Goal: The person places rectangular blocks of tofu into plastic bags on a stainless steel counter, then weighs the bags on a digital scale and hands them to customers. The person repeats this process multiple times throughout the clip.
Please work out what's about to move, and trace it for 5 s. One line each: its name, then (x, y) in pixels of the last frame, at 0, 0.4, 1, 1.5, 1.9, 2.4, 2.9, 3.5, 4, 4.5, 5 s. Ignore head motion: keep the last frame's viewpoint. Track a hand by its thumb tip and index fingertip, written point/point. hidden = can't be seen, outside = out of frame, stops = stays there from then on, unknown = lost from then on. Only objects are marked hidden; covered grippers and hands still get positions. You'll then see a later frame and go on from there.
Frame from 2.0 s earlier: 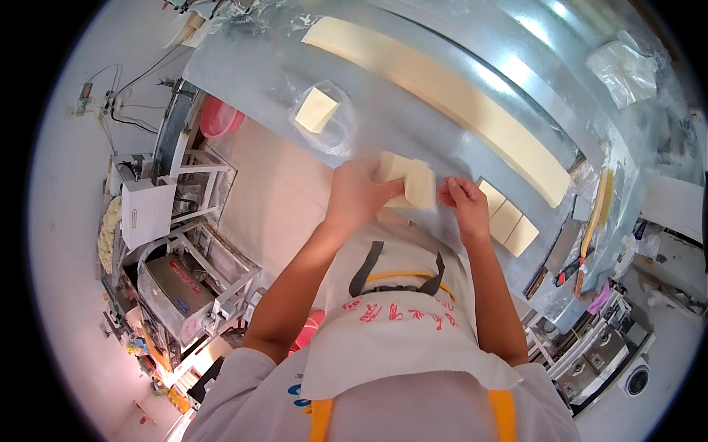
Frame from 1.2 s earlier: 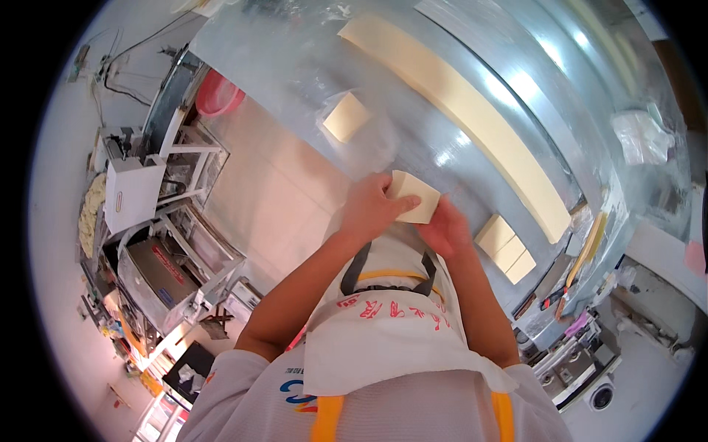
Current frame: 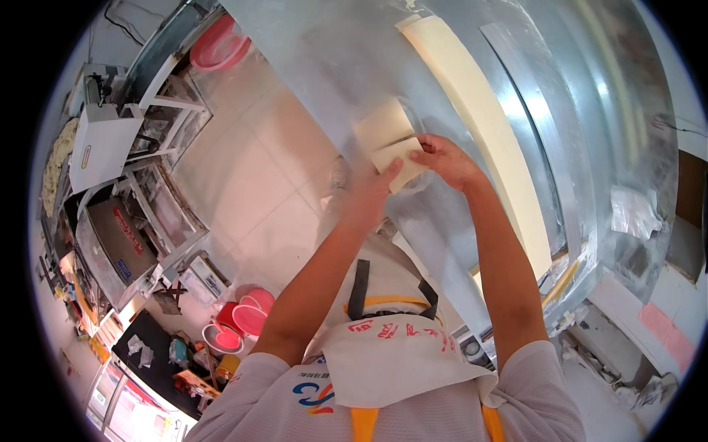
pale yellow block of sheets: (491, 270) (491, 270) (491, 270) (481, 270) (433, 278) (443, 259) (474, 277) (453, 234) (407, 149) (392, 121) (385, 125)
left hand: (398, 160)/(398, 153) (403, 158)/(392, 173) (381, 174)/(368, 193) (441, 292)/(432, 289) (430, 284)/(425, 271) (428, 260)/(426, 248) (479, 286)/(474, 274) (446, 235)/(424, 221) (400, 154)/(390, 156) (381, 127)/(370, 143) (374, 131)/(360, 148)
right hand: (411, 154)/(405, 146) (412, 149)/(411, 139) (455, 191)/(458, 176) (487, 263)/(492, 257) (445, 276)/(447, 273) (488, 282)/(478, 279) (475, 243)/(453, 238) (477, 234)/(438, 213) (416, 146)/(409, 137) (398, 115)/(399, 108) (396, 120)/(399, 110)

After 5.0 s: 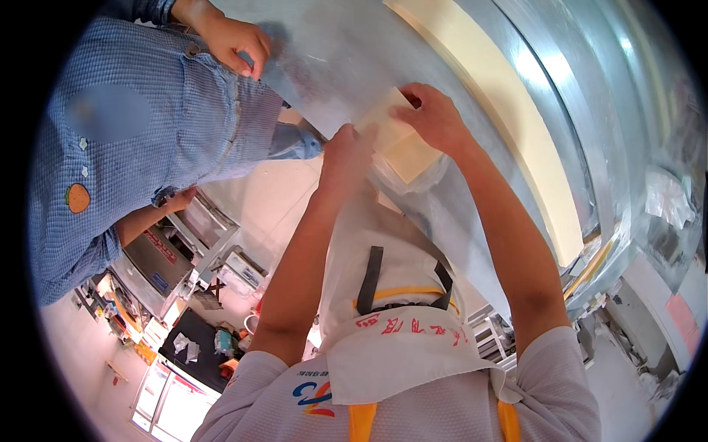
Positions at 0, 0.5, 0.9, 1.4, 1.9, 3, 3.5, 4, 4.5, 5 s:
pale yellow block of sheets: (527, 275) (527, 275) (521, 275) (465, 283) (459, 274) (505, 243) (447, 238) (414, 163) (411, 157) (407, 154)
left hand: (376, 125)/(364, 144) (367, 162)/(365, 182) (467, 289)/(458, 284) (459, 282)/(455, 270) (449, 265)/(443, 258) (412, 223)/(413, 228) (413, 198)/(453, 205) (411, 163)/(410, 165) (409, 158)/(397, 173) (396, 158)/(390, 174)
right hand: (397, 111)/(402, 97) (518, 228)/(520, 220) (528, 264)/(528, 262) (478, 275)/(475, 272) (506, 267)/(493, 263) (511, 241)/(518, 229) (457, 232)/(460, 210) (426, 149)/(426, 141) (426, 143)/(430, 130) (430, 142)/(435, 133)

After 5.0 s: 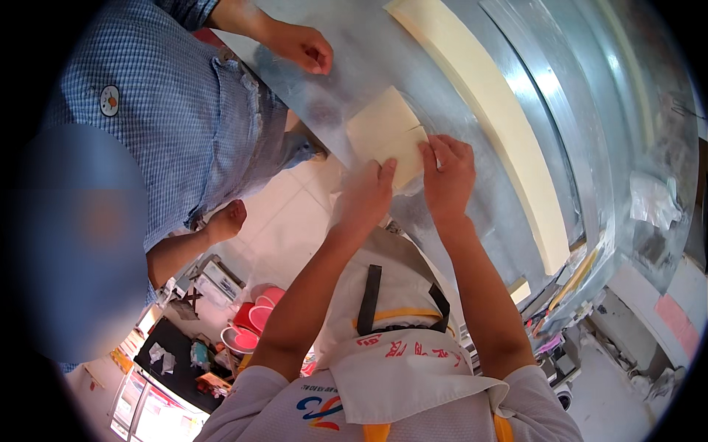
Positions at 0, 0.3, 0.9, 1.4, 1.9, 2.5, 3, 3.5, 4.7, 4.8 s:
thin stack of pale yellow sheets: hidden hidden (451, 235) (481, 292) (496, 259) (496, 259) (496, 259) (496, 259) hidden hidden
thin stack of pale yellow sheets: hidden hidden hidden hidden hidden hidden hidden (344, 197) (489, 256) (489, 256)
left hand: (391, 163)/(382, 180) (385, 159)/(378, 177) (352, 199)/(355, 218) (486, 266)/(477, 274) (430, 239)/(420, 245) (362, 139)/(361, 159) (367, 144)/(367, 164) (320, 177)/(347, 179) (502, 250)/(501, 241) (502, 249)/(501, 241)
right hand: (426, 147)/(431, 139) (419, 149)/(422, 138) (455, 256)/(464, 239) (489, 289)/(489, 277) (498, 222)/(498, 213) (399, 119)/(405, 114) (394, 131)/(399, 121) (371, 230)/(371, 204) (486, 266)/(478, 262) (486, 264)/(478, 262)

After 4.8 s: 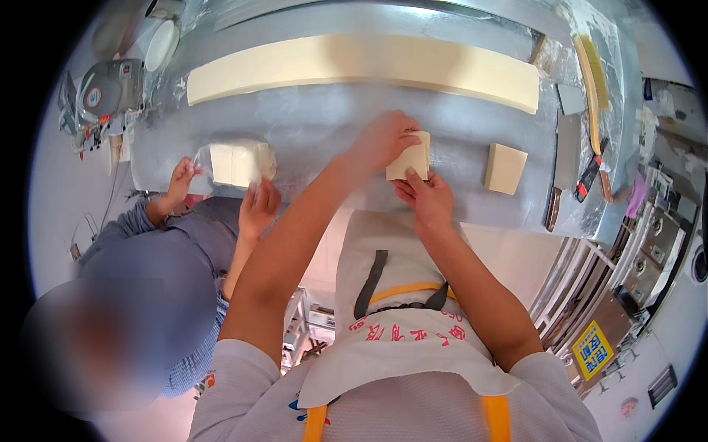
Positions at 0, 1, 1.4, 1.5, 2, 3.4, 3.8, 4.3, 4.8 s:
clear plastic bag: hidden hidden hidden hidden hidden hidden outside (456, 128) (368, 197)
left hand: (414, 140)/(413, 132) (425, 131)/(426, 133) (415, 133)/(412, 134) (410, 136)/(408, 136) (407, 138)/(407, 133) (329, 238)/(330, 237) (366, 160)/(367, 162) (449, 133)/(448, 136) (345, 176)/(355, 166)
right hand: (410, 170)/(411, 172) (423, 170)/(427, 176) (407, 179)/(410, 190) (407, 180)/(407, 193) (439, 177)/(435, 186) outside outside (406, 211)/(411, 199) (415, 205)/(408, 169)

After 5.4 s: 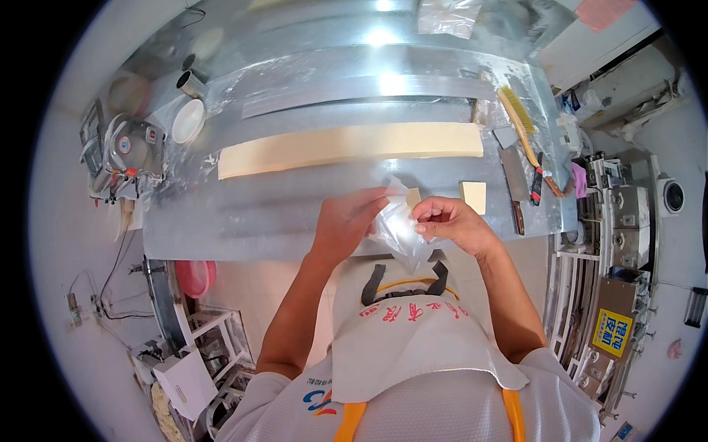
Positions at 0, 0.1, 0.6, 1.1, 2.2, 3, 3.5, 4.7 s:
clear plastic bag: (398, 225) (402, 228) (423, 247) (393, 249) (259, 321) (271, 270) (304, 236) (301, 240)
left hand: (381, 205)/(390, 192) (381, 205)/(392, 192) (397, 234)/(404, 222) (371, 247)/(374, 235) (224, 348)/(223, 338) (240, 269)/(236, 263) (280, 233)/(290, 228) (288, 233)/(296, 231)
right hand: (420, 230)/(415, 219) (424, 232)/(415, 223) (430, 236)/(424, 237) (414, 235)/(412, 238) (247, 294)/(251, 292) (288, 258)/(293, 252) (296, 233)/(297, 231) (302, 241)/(305, 240)

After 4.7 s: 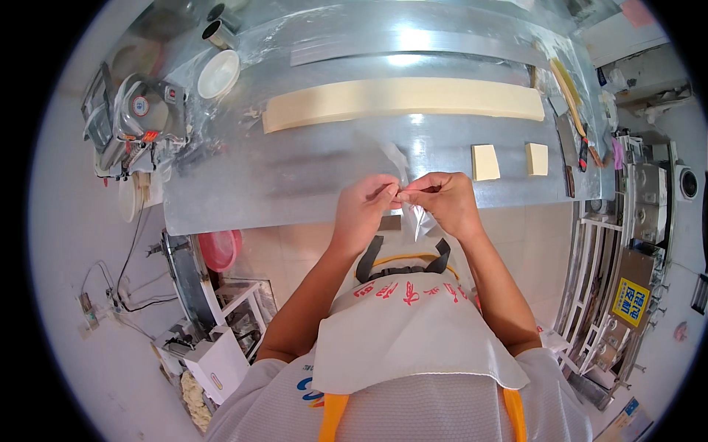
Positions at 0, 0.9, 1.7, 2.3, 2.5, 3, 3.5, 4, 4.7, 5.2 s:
clear plastic bag: (407, 193) (430, 199) (422, 195) (422, 197) (422, 195) (423, 193) (435, 194) (420, 201) (403, 168) (403, 184)
left hand: (395, 186)/(400, 184) (421, 192)/(425, 191) (418, 187)/(425, 195) (422, 197)/(419, 195) (419, 194)/(417, 193) (403, 193)/(409, 192) (386, 179)/(389, 176) (405, 161)/(408, 161) (367, 158)/(359, 152) (357, 178)/(355, 184)
right hand: (408, 194)/(409, 194) (425, 196)/(428, 194) (422, 202)/(430, 194) (422, 211)/(434, 200) (425, 207)/(437, 197) (448, 186)/(445, 186) (489, 192)/(479, 187) (438, 193)/(434, 177) (446, 167)/(461, 172) (452, 181)/(453, 176)

